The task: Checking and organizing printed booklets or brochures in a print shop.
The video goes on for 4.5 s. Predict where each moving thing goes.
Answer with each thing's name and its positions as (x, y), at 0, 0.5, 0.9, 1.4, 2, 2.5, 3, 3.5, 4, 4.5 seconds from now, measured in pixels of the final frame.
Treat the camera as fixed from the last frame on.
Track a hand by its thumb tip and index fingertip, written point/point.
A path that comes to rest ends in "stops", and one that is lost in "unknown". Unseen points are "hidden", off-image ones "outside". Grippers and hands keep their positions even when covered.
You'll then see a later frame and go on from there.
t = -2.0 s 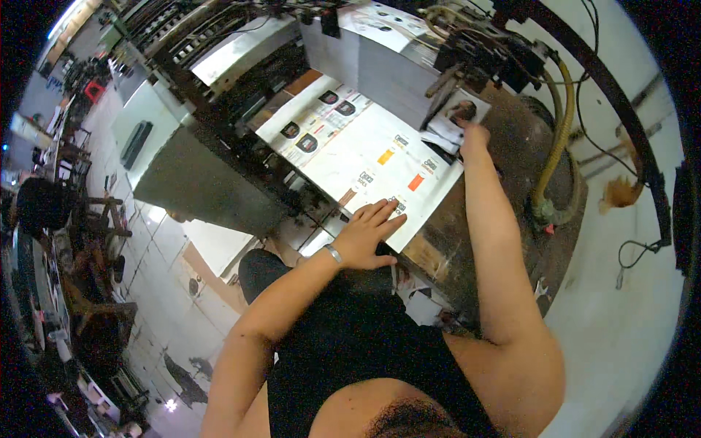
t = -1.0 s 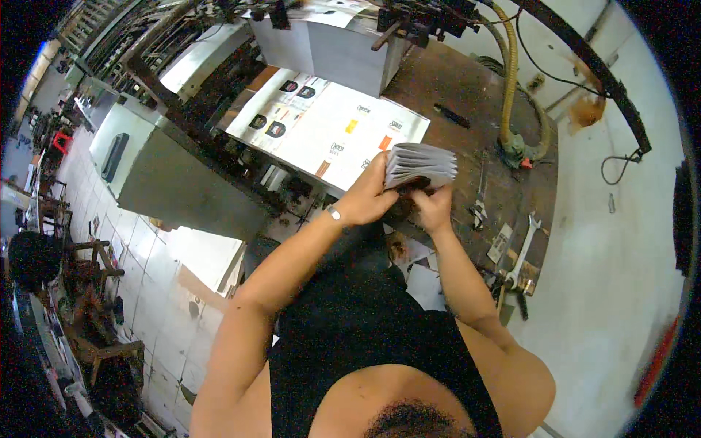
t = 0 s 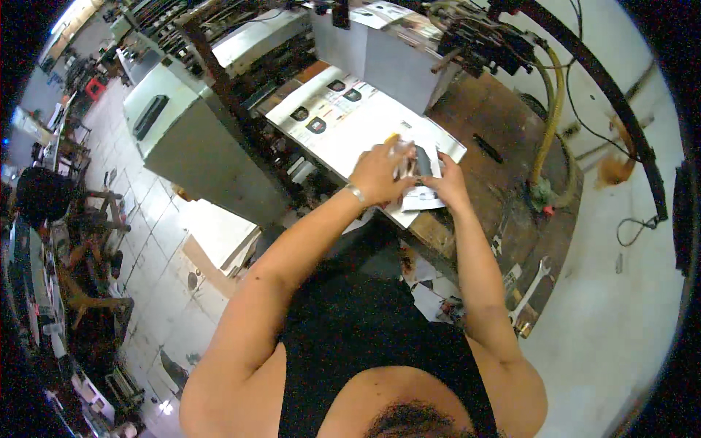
stack of white brochures with a woman's portrait: (421, 175) (417, 179) (412, 178) (412, 183) (408, 182) stops
left hand: (409, 178)/(406, 146) (417, 192)/(415, 155) (413, 194)/(409, 155) unknown
right hand: (421, 177)/(435, 152) (420, 172)/(419, 138) (410, 176)/(418, 142) (402, 193)/(416, 148) unknown

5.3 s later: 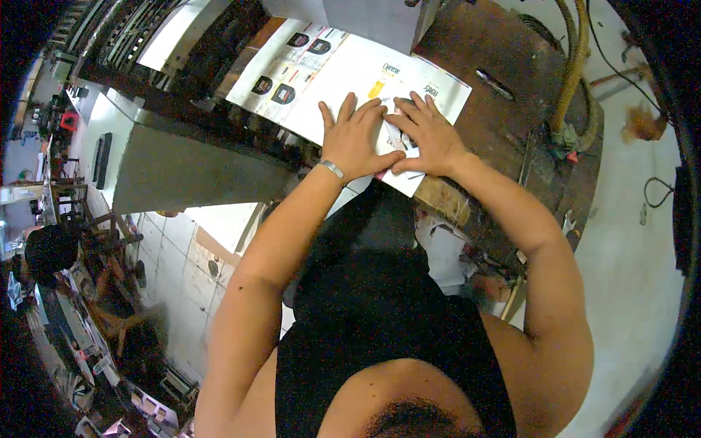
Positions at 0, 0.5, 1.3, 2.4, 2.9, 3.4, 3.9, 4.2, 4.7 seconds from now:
stack of white brochures with a woman's portrait: (394, 137) (401, 134) (415, 128) (412, 128) (393, 131) (393, 134) (407, 129) (413, 132) (397, 128)
left hand: (397, 151)/(381, 105) (395, 148)/(384, 106) (402, 157)/(391, 127) (401, 162)/(389, 105) (401, 162)/(379, 87) (403, 168)/(382, 88) (401, 176)/(382, 94) (400, 161)/(383, 97) (389, 150)/(389, 102)
right hand: (395, 167)/(389, 110) (400, 174)/(392, 131) (410, 221)/(407, 170) (439, 140)/(424, 83) (396, 133)/(392, 102) (393, 134)/(389, 114) (405, 164)/(395, 144) (403, 209)/(402, 167) (395, 150)/(415, 113)

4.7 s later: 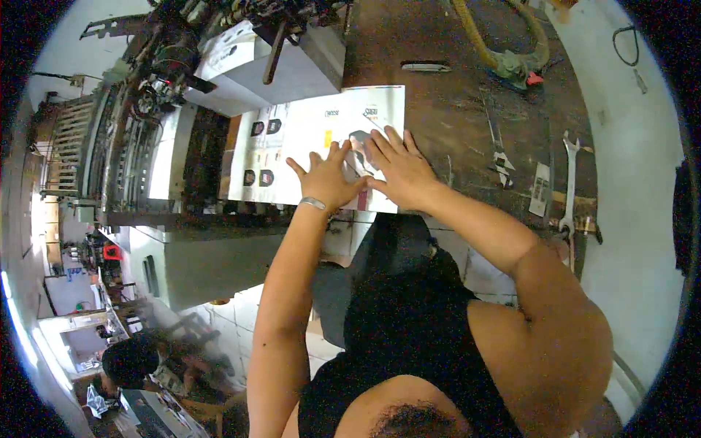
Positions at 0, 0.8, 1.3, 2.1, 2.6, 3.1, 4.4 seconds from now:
stack of white brochures with a woman's portrait: (363, 159) (367, 141) (378, 163) (364, 157) (358, 177) (368, 221) (308, 378)
left hand: (367, 180)/(346, 140) (380, 147)/(356, 112) (404, 172)/(372, 118) (353, 142)/(327, 109) (336, 155)/(330, 153) (345, 227)/(337, 219) (301, 378)/(300, 368)
right hand: (370, 178)/(368, 138) (360, 191)/(362, 148) (378, 203)/(387, 149) (378, 200)/(387, 149) (388, 211)/(380, 157) (393, 233)/(375, 197) (234, 282)/(221, 280)

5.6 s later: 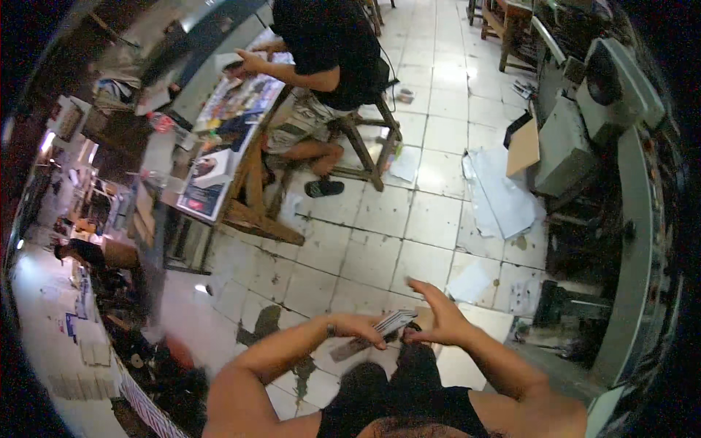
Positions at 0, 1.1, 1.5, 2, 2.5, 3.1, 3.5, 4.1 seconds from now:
stack of white brochures with a woman's portrait: (375, 334) (460, 80) (451, 31) (441, 5) outside outside outside outside
left hand: (383, 346)/(395, 328) (453, 77)/(451, 80) (445, 24)/(443, 27) (424, 6)/(422, 10) outside outside outside outside
right hand: (408, 323)/(410, 287) (461, 72)/(464, 75) (449, 22)/(450, 23) outside/(442, 1) outside outside outside outside

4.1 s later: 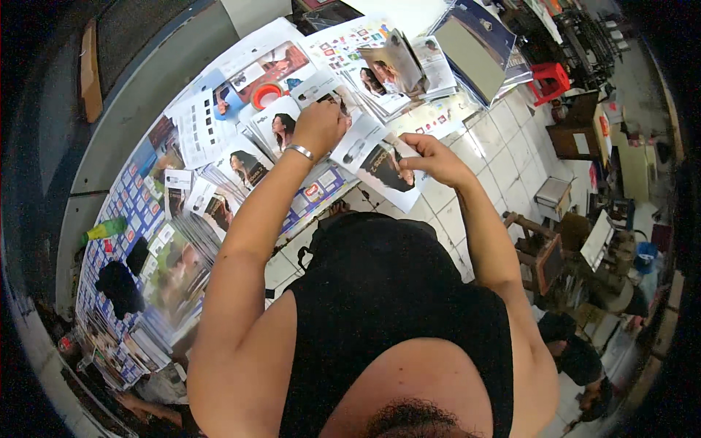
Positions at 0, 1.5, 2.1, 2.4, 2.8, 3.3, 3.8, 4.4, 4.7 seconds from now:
stack of white brochures with a woman's portrait: (380, 163) (363, 136) (357, 137) (354, 140) (346, 118) (348, 112) (357, 115) (353, 111) (351, 108)
left hand: (344, 117)/(335, 119) (327, 111)/(330, 113) (336, 113)/(330, 92) (328, 106)/(306, 64) (333, 107)/(314, 76) (344, 105)/(322, 78) (340, 105)/(327, 71) (327, 187)/(304, 159) (296, 208)/(279, 196)
right hand: (400, 160)/(391, 149) (376, 135)/(363, 109) (364, 135)/(376, 112) (371, 148)/(385, 142) (358, 138)/(363, 146) (363, 128)/(373, 135) (358, 146)/(346, 89) (361, 139)/(348, 97) (356, 139)/(352, 101)

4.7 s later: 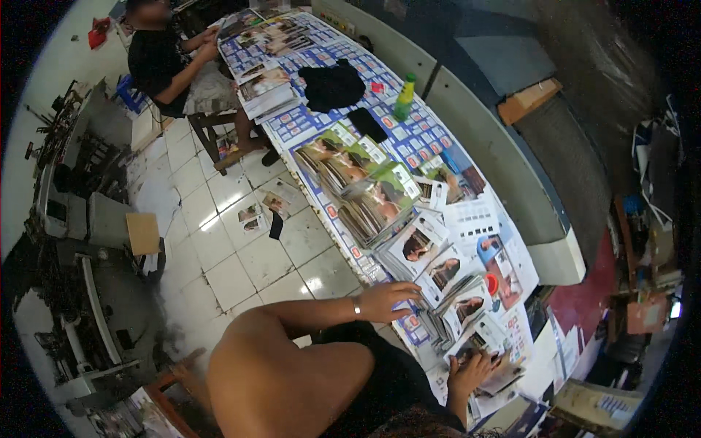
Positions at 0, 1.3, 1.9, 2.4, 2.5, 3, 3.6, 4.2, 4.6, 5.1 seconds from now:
left hand: (407, 312)/(419, 297) (275, 333)/(267, 327) (228, 267)/(222, 263) (211, 258)/(206, 258) (200, 272)/(204, 274) (201, 251)/(201, 253) (206, 280)/(202, 280) (199, 261)/(200, 265) (199, 266)/(197, 273) (195, 260)/(195, 266)
right hand: (450, 355)/(477, 349) (348, 313)/(362, 308) (282, 253)/(294, 246) (199, 108)/(199, 85) (186, 154)/(178, 128) (230, 185)/(250, 184) (247, 191)/(268, 191) (243, 191)/(266, 192) (266, 213)/(287, 214) (242, 186)/(254, 192)

